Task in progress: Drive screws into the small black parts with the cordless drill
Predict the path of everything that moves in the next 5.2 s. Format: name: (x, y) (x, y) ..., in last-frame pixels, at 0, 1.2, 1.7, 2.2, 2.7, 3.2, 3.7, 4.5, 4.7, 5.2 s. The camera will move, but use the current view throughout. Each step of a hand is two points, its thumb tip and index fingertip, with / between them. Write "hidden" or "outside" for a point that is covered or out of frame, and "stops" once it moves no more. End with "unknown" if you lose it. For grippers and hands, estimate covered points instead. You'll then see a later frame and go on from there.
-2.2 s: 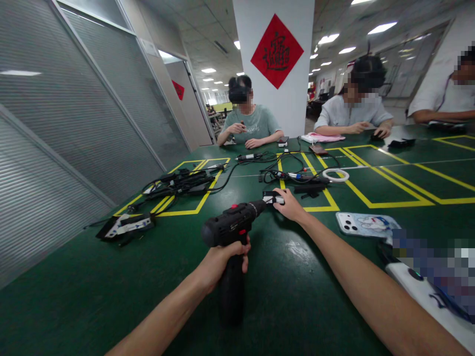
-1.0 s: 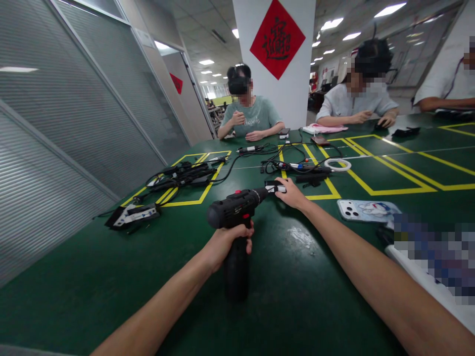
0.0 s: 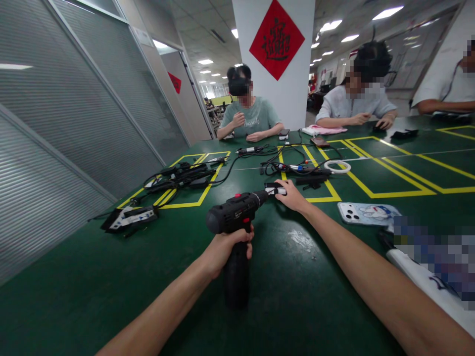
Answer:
right hand: (278, 195)/(274, 182) (282, 187)/(280, 173) unknown

